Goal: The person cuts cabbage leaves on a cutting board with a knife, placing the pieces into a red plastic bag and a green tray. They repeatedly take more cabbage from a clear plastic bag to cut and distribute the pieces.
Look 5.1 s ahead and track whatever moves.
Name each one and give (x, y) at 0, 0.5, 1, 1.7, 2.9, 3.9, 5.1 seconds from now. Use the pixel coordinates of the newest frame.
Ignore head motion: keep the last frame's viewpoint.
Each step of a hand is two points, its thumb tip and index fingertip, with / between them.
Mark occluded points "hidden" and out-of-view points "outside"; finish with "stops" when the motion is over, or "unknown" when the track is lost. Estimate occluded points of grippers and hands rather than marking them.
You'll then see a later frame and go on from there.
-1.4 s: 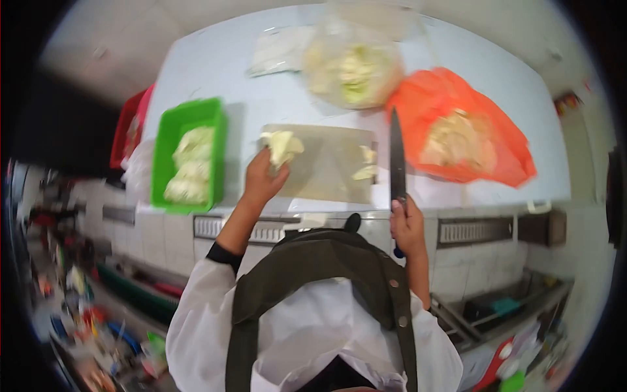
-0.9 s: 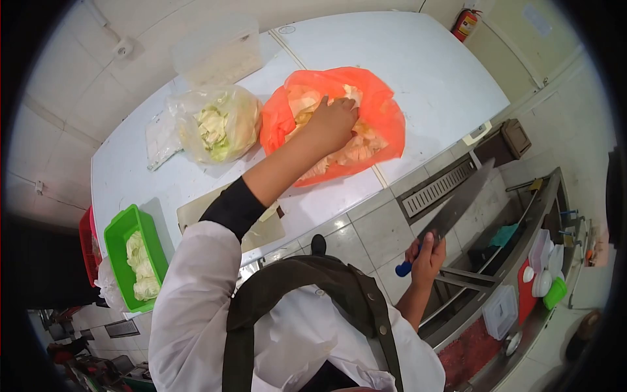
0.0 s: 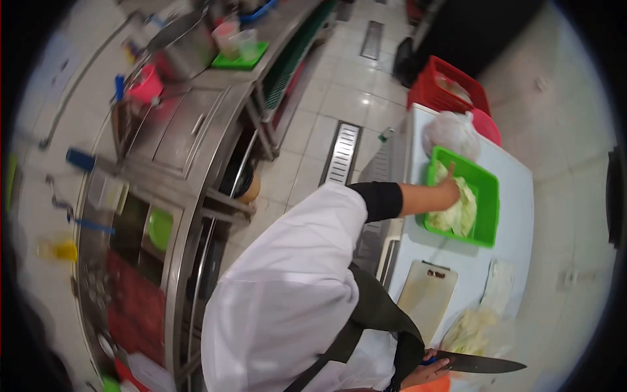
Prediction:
blue-handled kitchen knife: (471, 364) (496, 336) outside outside (436, 335) (403, 332) (390, 323)
large cabbage leaf: (448, 194) (509, 230) (447, 301) (434, 281) (444, 321) (446, 311) (432, 308)
left hand: (442, 202)/(443, 198) (484, 241)/(492, 230) (431, 304)/(432, 303) (435, 277)/(450, 264) (436, 316)/(446, 316) (424, 316)/(425, 315) (410, 313)/(411, 315)
right hand: (447, 357)/(451, 352) (475, 330)/(464, 332) outside/(416, 390) (397, 383)/(400, 384) (430, 321)/(429, 334) (384, 342)/(380, 345) (372, 331)/(370, 331)

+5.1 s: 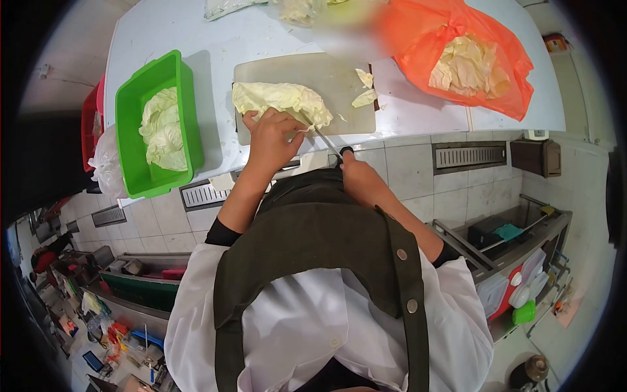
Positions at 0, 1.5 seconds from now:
blue-handled kitchen knife: (328, 143) (291, 71)
large cabbage leaf: (282, 101) (252, 103)
left hand: (300, 133)/(302, 131) (253, 145)/(254, 138)
right hand: (346, 168)/(348, 166) (307, 96)/(309, 93)

